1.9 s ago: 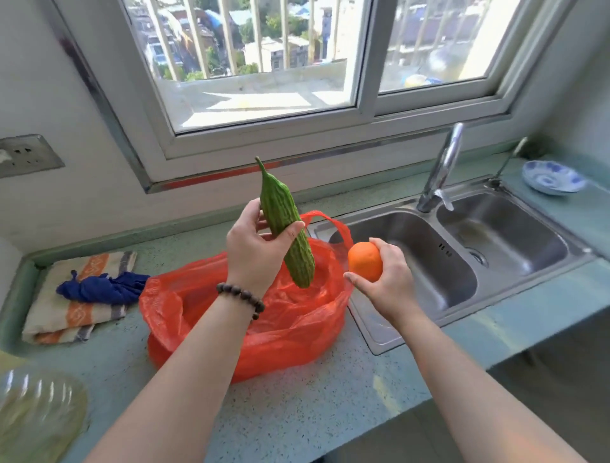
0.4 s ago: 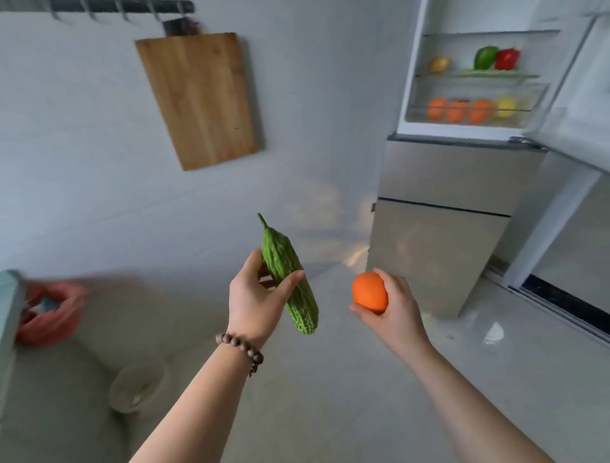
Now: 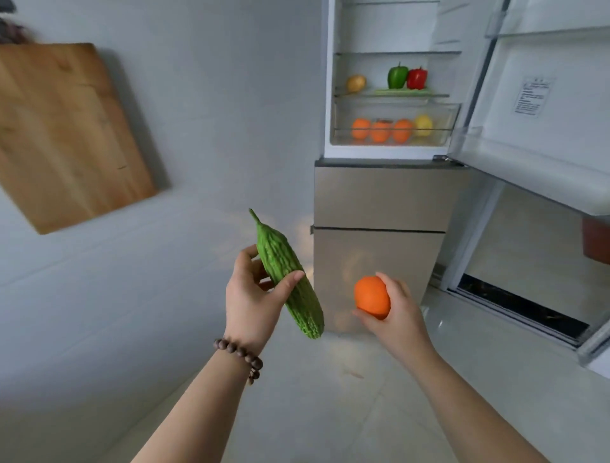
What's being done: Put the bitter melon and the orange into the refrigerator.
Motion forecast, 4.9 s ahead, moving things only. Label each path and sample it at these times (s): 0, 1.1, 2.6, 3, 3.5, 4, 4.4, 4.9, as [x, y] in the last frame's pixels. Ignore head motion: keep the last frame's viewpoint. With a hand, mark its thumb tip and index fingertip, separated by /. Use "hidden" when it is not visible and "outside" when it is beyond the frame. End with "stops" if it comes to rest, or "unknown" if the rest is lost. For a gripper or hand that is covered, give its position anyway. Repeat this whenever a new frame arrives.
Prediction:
green bitter melon: [289, 278] [391, 75] [394, 93] [394, 91] stops
orange: [373, 296] [425, 132] [438, 105] [438, 107] [431, 102] [425, 111] [429, 137] [414, 125]
left hand: [300, 274]/[274, 252] [412, 74]/[420, 51] [394, 92]/[401, 80] [397, 91]/[402, 80] [396, 87]/[396, 71] [387, 82]/[382, 66] [383, 96]/[375, 87] [382, 97]/[375, 89]
right hand: [352, 310]/[375, 270] [408, 122]/[426, 99] [416, 95]/[433, 71] [417, 96]/[432, 71] [412, 94]/[425, 69] [418, 95]/[409, 87] [421, 122]/[412, 119] [419, 117]/[413, 112]

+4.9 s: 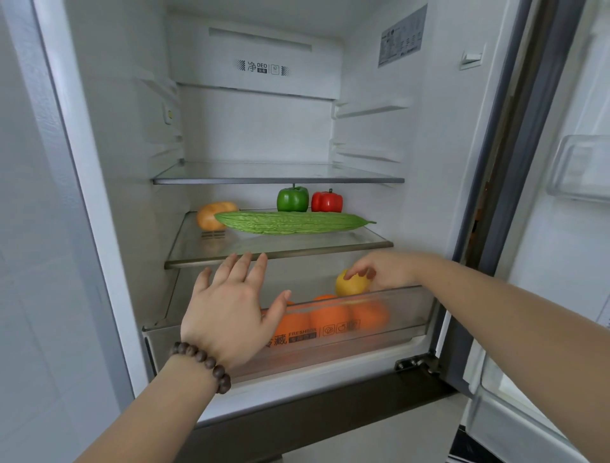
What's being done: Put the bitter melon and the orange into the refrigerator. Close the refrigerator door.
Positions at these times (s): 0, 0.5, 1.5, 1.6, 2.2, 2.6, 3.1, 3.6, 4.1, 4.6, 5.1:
clear plastic fridge drawer: [300, 332] [311, 334] [298, 289] [297, 286] [292, 279] [287, 290] stops
upper refrigerator door: [558, 248] [558, 248] [558, 248] [558, 248] [558, 248] [558, 248] [558, 248] [558, 248] [558, 248] outside [470, 288]
left hand: [285, 290]/[262, 254] [289, 296]/[247, 252] [274, 296]/[209, 273] [273, 292]/[210, 269] [269, 298]/[212, 264] [265, 327]/[221, 290] [326, 458]/[271, 396] unknown
right hand: [362, 295]/[342, 277] [341, 292]/[375, 241] [305, 297]/[364, 268] [302, 293]/[361, 265] [307, 286]/[355, 260] [325, 323]/[349, 291] [373, 445]/[394, 387] unknown

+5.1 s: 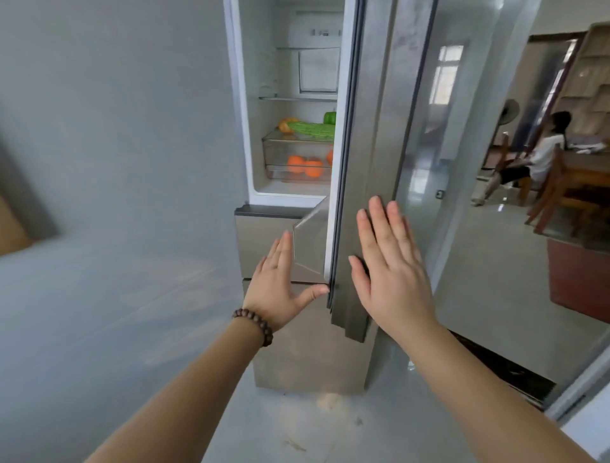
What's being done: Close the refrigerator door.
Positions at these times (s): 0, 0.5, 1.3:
upper refrigerator door: [391, 153] [340, 127] [338, 130]
left hand: [328, 287]/[288, 231] [270, 250]/[230, 209] [253, 200]/[230, 172]
right hand: [356, 250]/[366, 209] [261, 216]/[278, 172] [266, 184]/[264, 152]

